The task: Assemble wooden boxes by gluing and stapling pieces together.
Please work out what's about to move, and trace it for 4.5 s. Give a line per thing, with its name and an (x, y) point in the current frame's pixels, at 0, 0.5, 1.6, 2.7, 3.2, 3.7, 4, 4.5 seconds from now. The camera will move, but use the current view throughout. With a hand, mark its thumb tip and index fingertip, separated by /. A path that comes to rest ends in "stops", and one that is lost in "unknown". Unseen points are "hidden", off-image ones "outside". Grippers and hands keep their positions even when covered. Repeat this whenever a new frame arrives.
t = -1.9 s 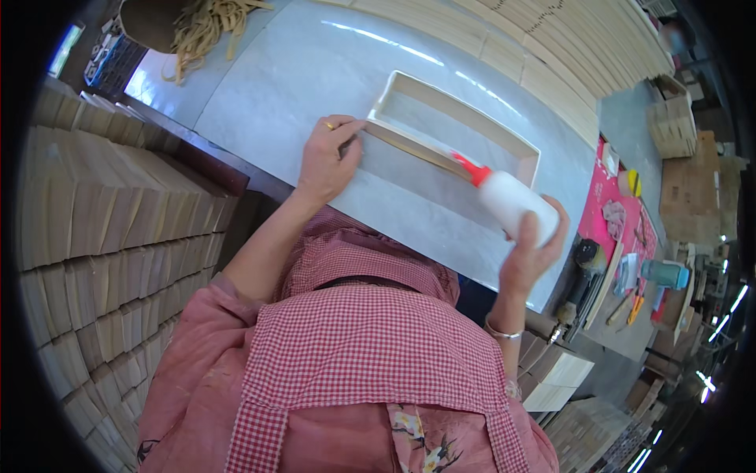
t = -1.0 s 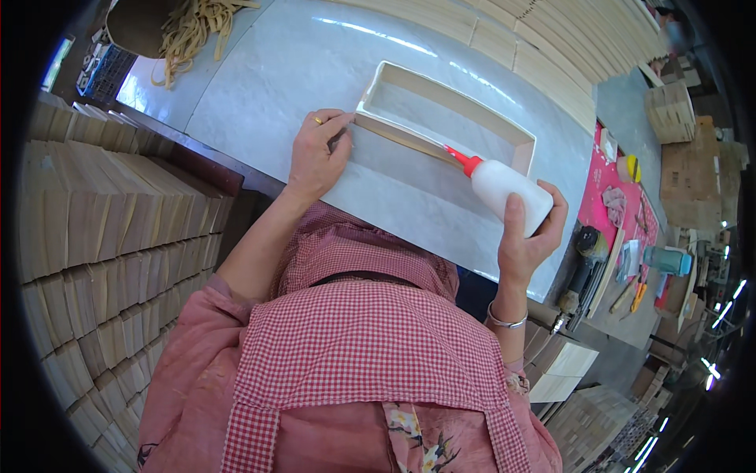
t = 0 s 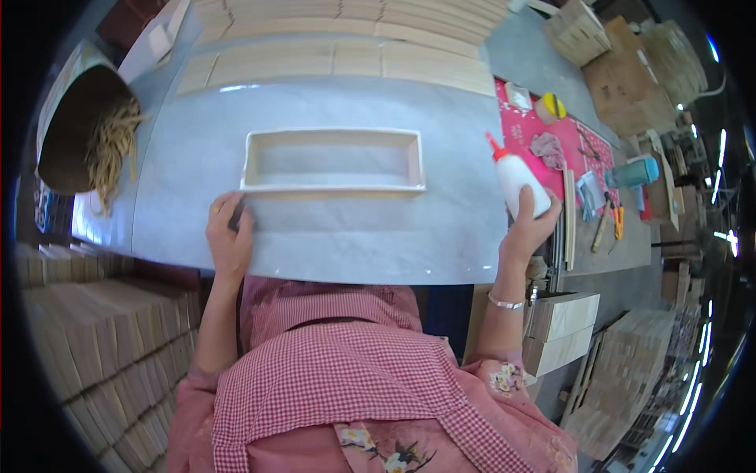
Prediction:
white glue bottle with red nozzle: (517, 181) (524, 121) (528, 131) stops
wide wooden panel with knot: hidden hidden hidden (645, 265) (299, 190) (313, 171) (323, 188) (327, 183)
left hand: (246, 216)/(244, 196) (321, 200)/(326, 169) (333, 185)/(337, 171) (187, 185)/(189, 160) (234, 218)/(247, 206) (231, 203)/(236, 189) (252, 227)/(246, 209) (254, 227)/(248, 216)
right hand: (526, 187)/(539, 186) (520, 130)/(532, 132) (552, 377)/(551, 385) (595, 293)/(600, 292) (379, 202)/(355, 168) (408, 202)/(388, 145) (419, 202)/(398, 150) (412, 198)/(405, 165)

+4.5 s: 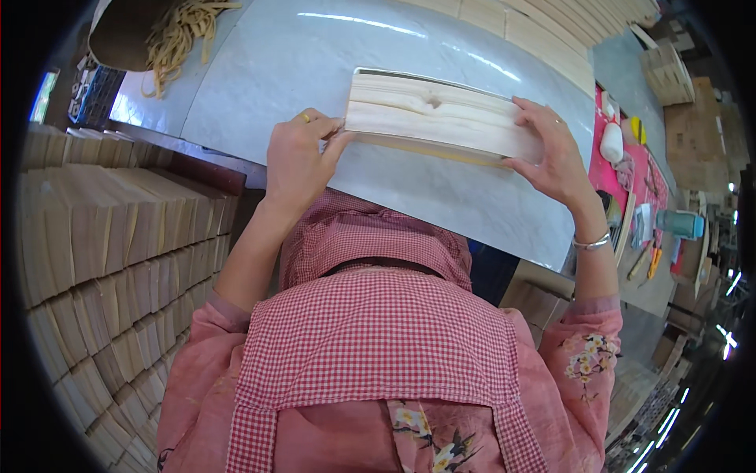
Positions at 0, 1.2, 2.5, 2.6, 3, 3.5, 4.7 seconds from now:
narrow wooden slat: hidden hidden (551, 124) (476, 110) (453, 76) (449, 83) (442, 85)
left hand: (342, 138)/(338, 126) (337, 139)/(334, 130) (371, 87)/(371, 57) (384, 80)/(394, 50) (343, 62)/(351, 51) (358, 67)/(358, 63) (350, 70)/(352, 69)
right hand: (512, 161)/(518, 126) (531, 177)/(532, 172) (589, 184)/(591, 175) (548, 153)/(549, 143) (543, 109)/(540, 100) (532, 110)/(530, 103) (532, 111)/(529, 108)

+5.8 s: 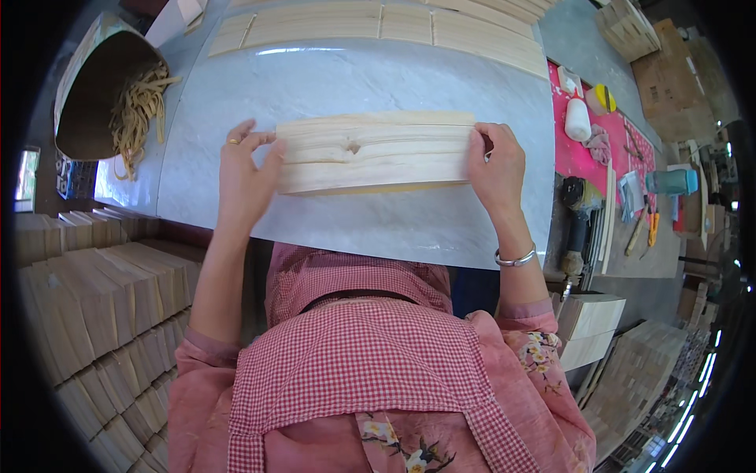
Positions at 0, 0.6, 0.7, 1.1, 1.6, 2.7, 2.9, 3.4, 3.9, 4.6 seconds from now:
rectangular wooden box frame: (376, 187) (362, 165) (362, 164) (366, 163) (370, 165) (372, 175) stops
yellow pneumatic staple gun: (578, 213) (578, 213) (578, 213) (578, 213) (578, 213) (559, 212) (554, 205) (555, 188) (543, 162) (535, 113)
left hand: (284, 148)/(266, 125) (433, 185)/(437, 121) (434, 186)/(439, 123) (430, 186)/(436, 124) (430, 185)/(437, 122) (453, 173)/(446, 119) stops
right hand: (477, 137)/(475, 134) (468, 140)/(469, 135) (467, 141)/(469, 135) (473, 154)/(474, 145) (475, 189)/(476, 187) (543, 236)/(553, 228) (534, 231)/(546, 225) (535, 211)/(544, 216) (529, 190)/(540, 195) (527, 141)/(541, 152)

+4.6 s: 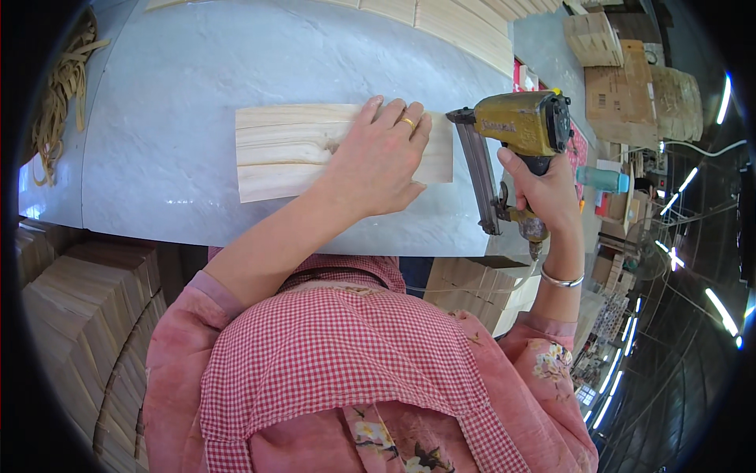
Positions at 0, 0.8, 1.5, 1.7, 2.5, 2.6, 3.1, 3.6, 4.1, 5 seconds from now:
rectangular wooden box frame: (334, 163) (344, 174) (353, 185) (392, 171) (395, 167) (389, 166) (317, 155) (320, 155) (309, 141) (325, 163)
wide wooden panel with knot: (337, 155) (343, 155) (351, 154) (395, 142) (397, 139) (394, 139) (382, 138) (356, 129) (349, 126) (365, 146)
narrow wooden slat: (339, 111) (346, 112) (353, 114) (397, 105) (398, 102) (395, 101) (381, 104) (368, 105) (357, 101) (337, 103)
yellow pneumatic staple gun: (520, 132) (521, 122) (537, 151) (515, 166) (513, 179) (509, 178) (435, 196) (433, 161) (433, 138) (434, 86)
right hand: (504, 154)/(511, 163) (506, 149)/(518, 144) (520, 178)/(527, 179) (506, 195)/(514, 193) (486, 207)/(496, 206) (477, 208)/(490, 206) (408, 239)/(426, 210) (401, 211)/(421, 179) (404, 190)/(424, 155) (413, 138)/(438, 120)

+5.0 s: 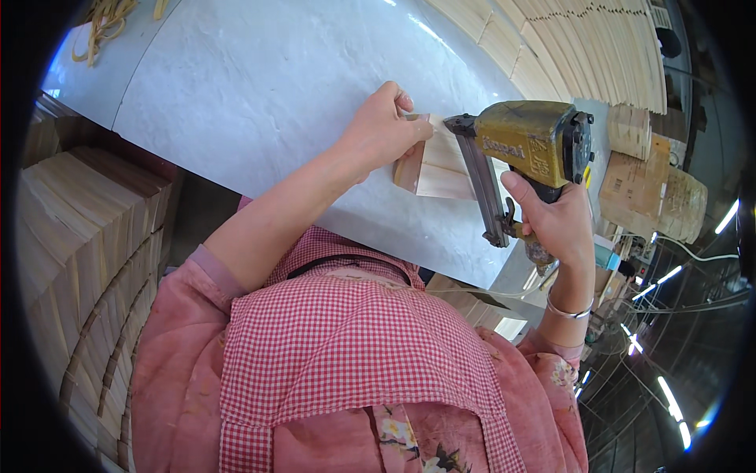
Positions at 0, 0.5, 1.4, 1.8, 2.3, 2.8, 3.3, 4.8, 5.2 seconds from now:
rectangular wooden box frame: (409, 169) (410, 163) (397, 145) (398, 141) (446, 136) (205, 249) (224, 391) hidden hidden
wide wooden panel with knot: (451, 169) (475, 168) (467, 169) (474, 171) (441, 108) (198, 270) (222, 396) hidden hidden
narrow wooden slat: (442, 122) (477, 132) (474, 133) (482, 137) (434, 89) (214, 276) hidden hidden hidden
yellow pneumatic staple gun: (528, 147) (567, 163) (570, 168) (573, 156) (550, 245) hidden hidden (536, 239) (536, 239)
grooved foldable wooden frame strip: (532, 79) (532, 79) (532, 79) (532, 79) (532, 79) hidden hidden (454, 31) (509, 69)
left hand: (425, 128)/(408, 118) (427, 138)/(409, 105) (464, 189)/(485, 144) (462, 188)/(488, 143) (412, 135)/(403, 113) (191, 324)/(188, 291) (232, 394)/(233, 386) outside outside
right hand: (506, 183)/(520, 175) (540, 187)/(550, 181) (545, 188)/(551, 193) (554, 183)/(561, 184) (535, 254)/(548, 246) (557, 164)/(559, 161) (507, 82)/(506, 86) (534, 139)/(538, 133) (555, 173)/(559, 170)

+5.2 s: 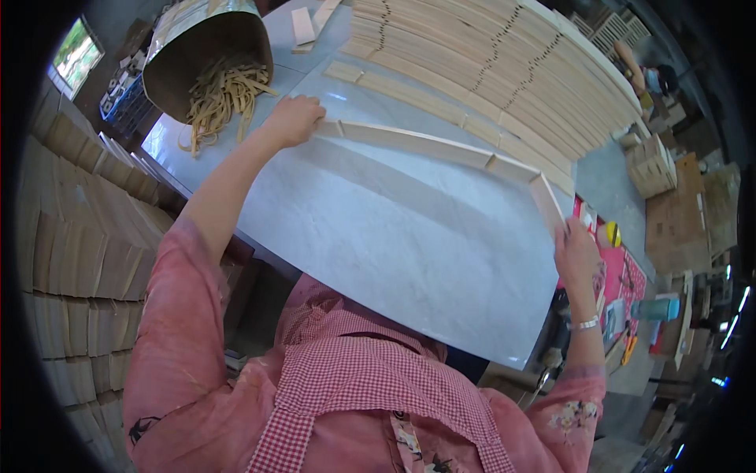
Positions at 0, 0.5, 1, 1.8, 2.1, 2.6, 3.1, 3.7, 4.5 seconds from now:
grooved foldable wooden frame strip: (455, 151) (411, 198) (380, 225) (376, 222) (351, 219) (337, 215) (332, 217) (379, 235) (394, 247)
tan rubber band: hidden hidden hidden hidden hidden hidden (279, 122) (343, 195) (362, 239)
left hand: (304, 121)/(310, 120) (310, 181)/(311, 157) (338, 192)/(337, 175) (331, 244)/(332, 187) (335, 247)/(339, 189) (341, 262)/(351, 206) (337, 257)/(340, 195) (337, 266)/(331, 187) (340, 262)/(345, 204)
right hand: (558, 232)/(561, 227) (463, 254)/(459, 241) (403, 250)/(412, 244) (364, 248)/(350, 230) (345, 251)/(325, 239) (270, 165)/(269, 153) (309, 114)/(316, 114) (339, 202)/(341, 199) (343, 296)/(346, 287)

